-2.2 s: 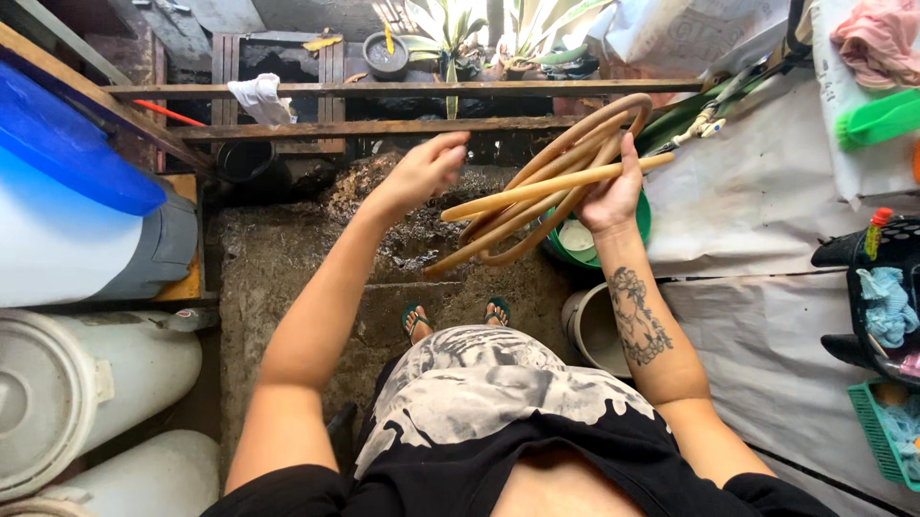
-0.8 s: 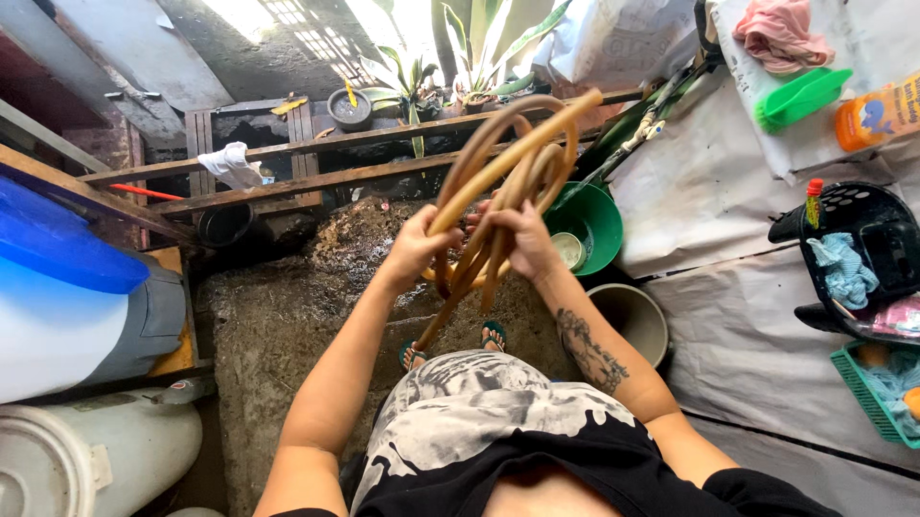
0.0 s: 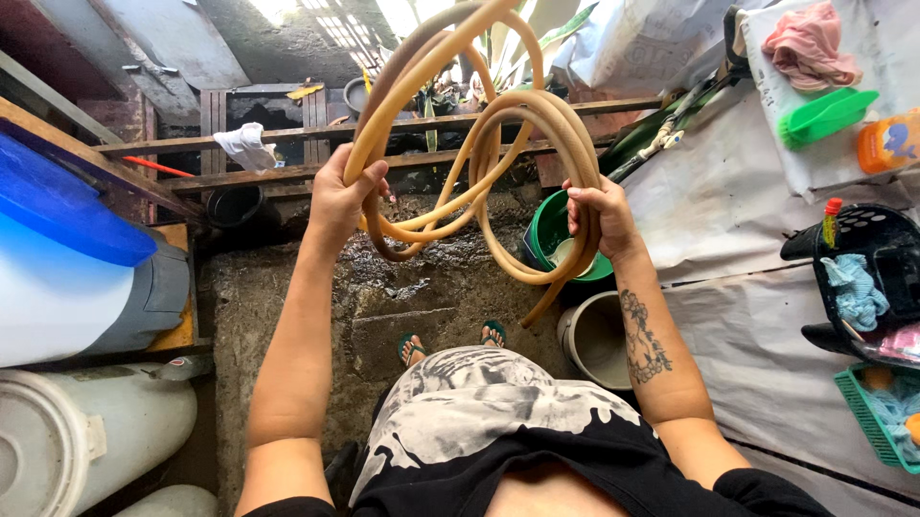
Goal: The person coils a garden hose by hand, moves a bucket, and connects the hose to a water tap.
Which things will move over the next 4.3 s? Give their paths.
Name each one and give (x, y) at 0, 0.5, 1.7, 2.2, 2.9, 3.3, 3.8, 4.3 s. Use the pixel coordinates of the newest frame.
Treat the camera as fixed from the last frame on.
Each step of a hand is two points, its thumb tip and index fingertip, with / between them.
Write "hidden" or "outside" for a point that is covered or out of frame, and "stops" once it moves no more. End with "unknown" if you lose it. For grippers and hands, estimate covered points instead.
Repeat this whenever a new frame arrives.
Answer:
tan rubber garden hose: (482, 151) (487, 154) (525, 182) (482, 217) (472, 288) (472, 307) (459, 258) (485, 213)
left hand: (382, 165)/(378, 155) (378, 171)/(402, 166) (405, 261)/(407, 247) (475, 228)/(489, 224) (405, 231)/(402, 252) (486, 253)/(486, 268) (197, 78)/(204, 79) (221, 189)/(244, 168)
right hand: (575, 190)/(568, 185) (590, 188)/(579, 177) (588, 181)/(560, 170) (492, 276)/(470, 231) (522, 330)/(486, 303) (520, 343)/(487, 319) (532, 313)/(516, 290) (558, 194)/(555, 187)

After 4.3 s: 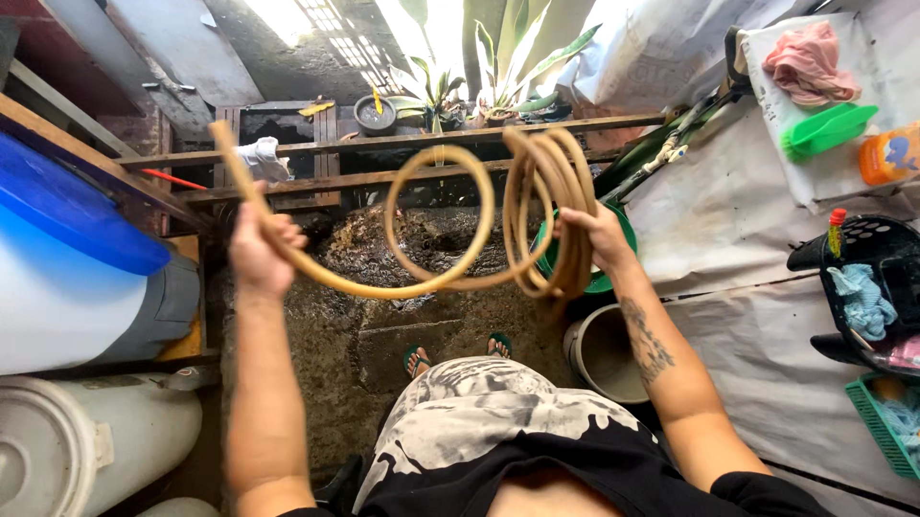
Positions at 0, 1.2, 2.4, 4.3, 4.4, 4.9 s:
tan rubber garden hose: (496, 230) (478, 264) (472, 253) (494, 251) (496, 233) (449, 255)
left hand: (241, 205)/(264, 185) (478, 289)/(475, 295) (94, 210)/(141, 192) (325, 81)/(335, 87) (227, 81)/(232, 92) (214, 229)/(208, 244)
right hand: (567, 212)/(563, 205) (511, 297)/(497, 271) (568, 301)/(551, 272) (569, 271)/(562, 261) (592, 281)/(583, 267) (626, 222)/(630, 212)

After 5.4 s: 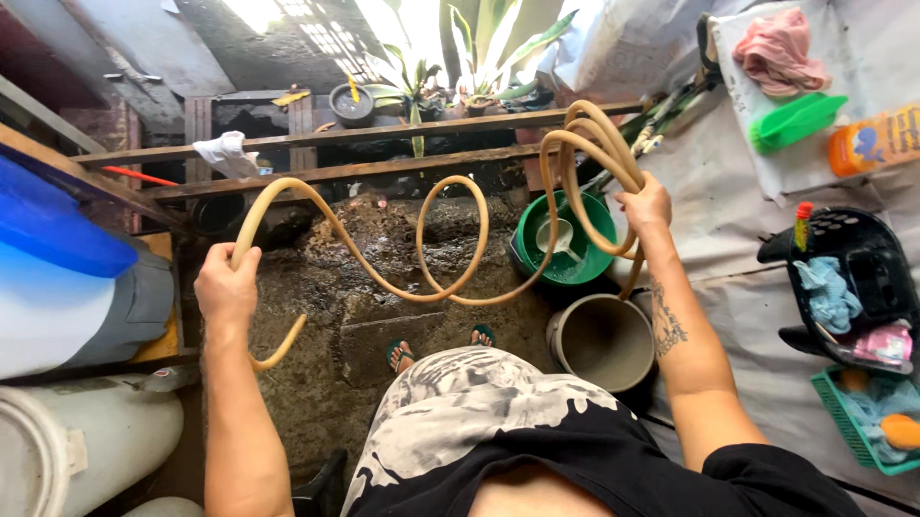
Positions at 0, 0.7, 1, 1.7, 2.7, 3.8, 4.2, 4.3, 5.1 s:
tan rubber garden hose: (467, 266) (477, 252) (481, 273) (500, 245) (443, 246) (135, 221) (124, 128) (191, 109) outside
left hand: (255, 248)/(240, 250) (247, 258)/(232, 262) (293, 243)/(275, 246) (361, 242)/(341, 237) (346, 260)/(347, 243) outside outside outside outside
right hand: (612, 196)/(623, 184) (605, 220)/(615, 201) (585, 230)/(587, 215) (592, 242)/(613, 236) (374, 231)/(348, 211) (42, 112)/(19, 83) (58, 24)/(65, 27) outside outside

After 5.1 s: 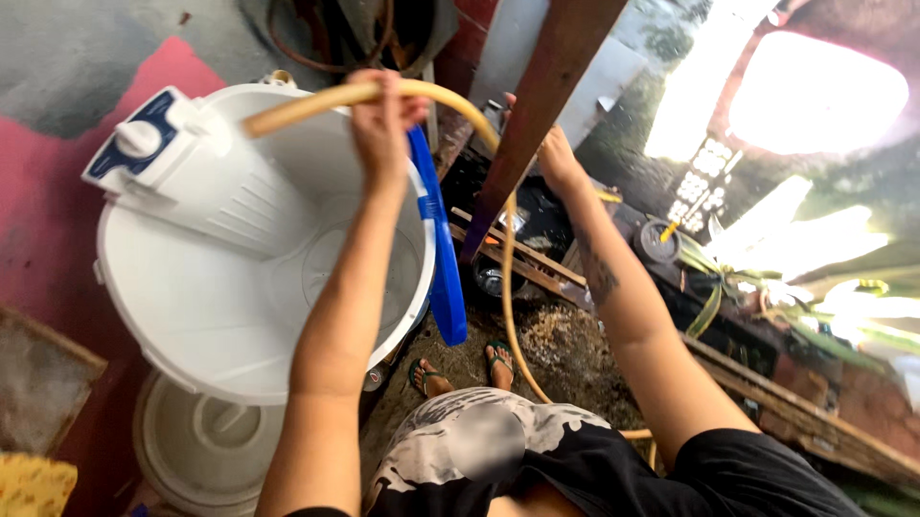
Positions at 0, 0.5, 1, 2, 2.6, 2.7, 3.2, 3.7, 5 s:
tan rubber garden hose: (509, 237) (503, 261) (471, 220) (528, 238) (519, 291) (517, 291) (549, 308) (564, 328) (564, 287)
left hand: (385, 75)/(393, 76) (165, 16)/(162, 17) (132, 92)/(119, 75) (575, 272)/(551, 289) (641, 345)/(615, 324) (672, 360)/(652, 333) (632, 184)/(617, 221) (619, 240)/(614, 280) (583, 287)/(578, 247)
right hand: (525, 132)/(514, 120) (506, 370)/(528, 359) (532, 311)/(542, 308) (548, 267)/(548, 262) (527, 280)/(523, 266) (527, 290)/(521, 274) (599, 374)/(603, 371) (582, 261)/(594, 278) (609, 284)/(604, 291)

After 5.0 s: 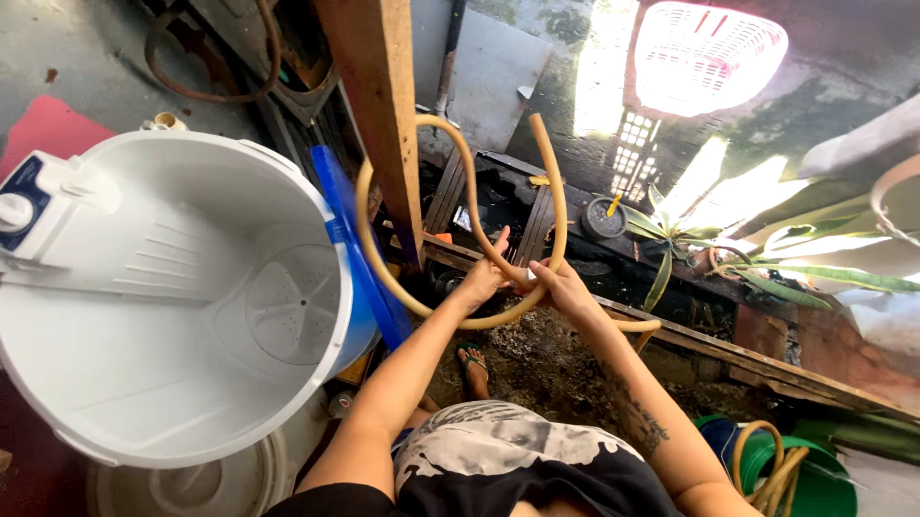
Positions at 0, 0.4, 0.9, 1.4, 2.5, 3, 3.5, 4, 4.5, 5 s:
tan rubber garden hose: (496, 273) (501, 280) (522, 254) (505, 252) (546, 276) (537, 246) (452, 265) (467, 274) (445, 256) (439, 228)
left hand: (516, 268)/(505, 228) (463, 239)/(473, 248) (438, 209)/(441, 210) (443, 229)/(441, 225) (460, 136)/(459, 132) (310, 117)/(309, 111) (318, 216)/(305, 197) (388, 217)/(353, 165) (255, 271)/(236, 260) (248, 364)/(240, 365)
right hand: (535, 263)/(534, 270) (572, 275)/(568, 276) (595, 286)/(626, 267) (556, 271)/(555, 266) (629, 207)/(621, 201) (735, 278)/(727, 286) (514, 134)/(522, 139) (367, 151)/(426, 158) (469, 168)/(464, 147) (476, 223)/(485, 218)

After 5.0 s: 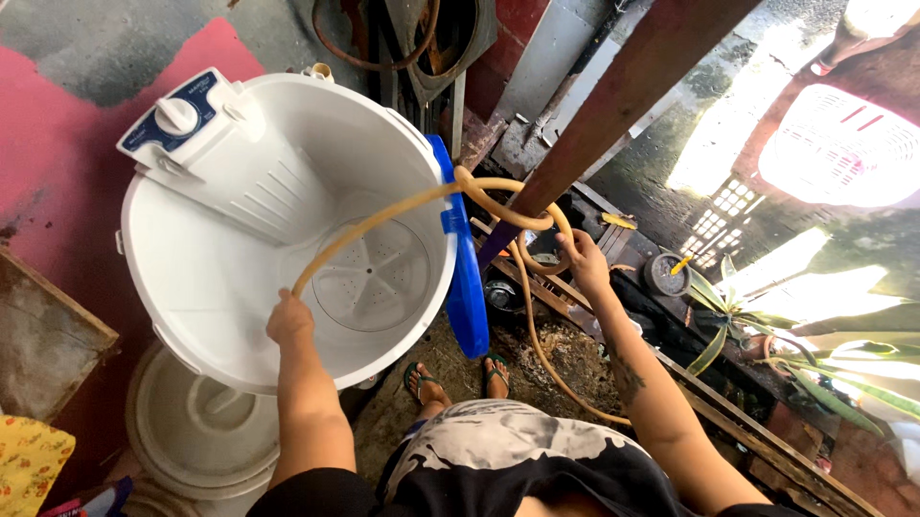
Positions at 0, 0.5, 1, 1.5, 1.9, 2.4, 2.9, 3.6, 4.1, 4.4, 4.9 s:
tan rubber garden hose: (517, 230) (515, 247) (523, 264) (517, 315) (517, 315) (517, 315) (517, 315) (659, 439) (727, 476) outside (770, 505)
left hand: (296, 296)/(287, 295) (386, 267)/(366, 260) (413, 224)/(400, 185) (471, 250)/(471, 215) (658, 504)/(688, 497) outside outside outside outside outside outside
right hand: (560, 235)/(565, 234) (568, 284)/(564, 270) (569, 276)/(595, 249) (601, 376)/(633, 369) outside outside outside outside outside outside outside

